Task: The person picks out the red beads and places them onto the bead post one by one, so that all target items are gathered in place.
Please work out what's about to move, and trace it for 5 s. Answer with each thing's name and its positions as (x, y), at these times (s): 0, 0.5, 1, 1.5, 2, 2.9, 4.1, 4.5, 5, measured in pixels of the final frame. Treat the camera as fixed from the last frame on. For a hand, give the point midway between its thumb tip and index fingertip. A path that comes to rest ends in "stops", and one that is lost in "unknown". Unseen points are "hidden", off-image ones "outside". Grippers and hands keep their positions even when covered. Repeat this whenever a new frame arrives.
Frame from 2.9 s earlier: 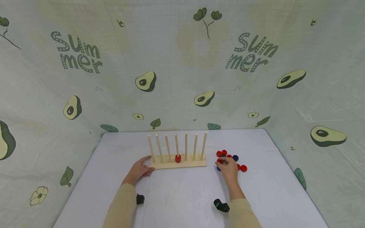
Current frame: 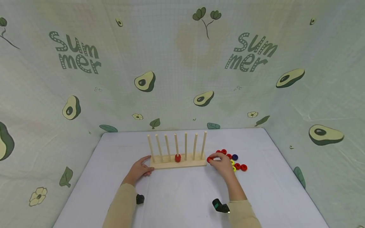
red bead: (209, 160) (204, 156) (200, 152) (195, 145) (190, 140) (183, 135) (177, 133) stops
right hand: (212, 161) (205, 157) (201, 154) (195, 147) (190, 142) (183, 136) (177, 134) stops

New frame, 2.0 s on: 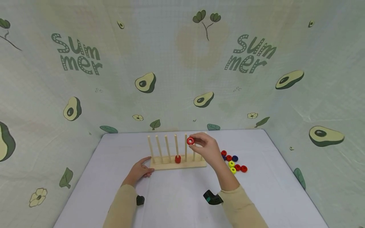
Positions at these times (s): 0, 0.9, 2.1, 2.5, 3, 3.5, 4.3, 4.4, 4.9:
red bead: (190, 141) (183, 135) (178, 134) (176, 134) stops
right hand: (190, 143) (183, 137) (177, 135) (176, 135) (175, 134) (174, 135) stops

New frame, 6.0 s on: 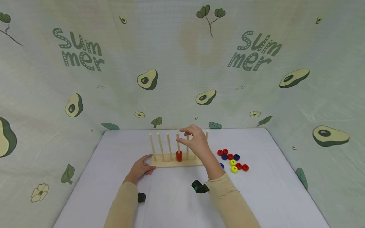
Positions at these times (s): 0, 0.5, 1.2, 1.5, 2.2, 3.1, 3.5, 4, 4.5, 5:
right hand: (178, 136) (185, 141) (203, 145) (211, 148) (227, 154) (240, 161) (243, 164) (246, 168) (248, 170) (249, 171)

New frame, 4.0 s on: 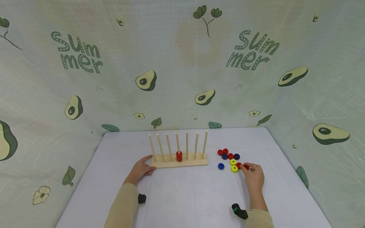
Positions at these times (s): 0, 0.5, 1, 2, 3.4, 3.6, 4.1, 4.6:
red bead: (246, 167) (246, 167) (246, 167) (245, 166) (229, 164) (226, 163) (216, 160) (211, 155)
right hand: (247, 167) (249, 170) (249, 170) (248, 170) (231, 167) (228, 167) (218, 164) (213, 158)

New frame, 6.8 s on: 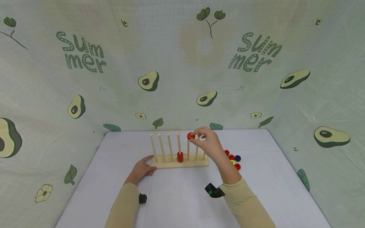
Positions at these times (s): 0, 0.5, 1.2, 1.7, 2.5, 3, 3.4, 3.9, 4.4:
red bead: (191, 136) (187, 134) (182, 133) (180, 133) (179, 132) stops
right hand: (191, 139) (187, 137) (183, 136) (181, 136) stops

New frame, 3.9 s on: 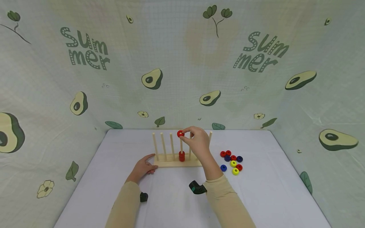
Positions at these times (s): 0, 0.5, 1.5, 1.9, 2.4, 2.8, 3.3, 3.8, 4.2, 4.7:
red bead: (181, 134) (181, 134) (182, 151) stops
right hand: (182, 136) (181, 136) (182, 137) (183, 138) (193, 142) (204, 146) (221, 151) (231, 157) (237, 160) (240, 165)

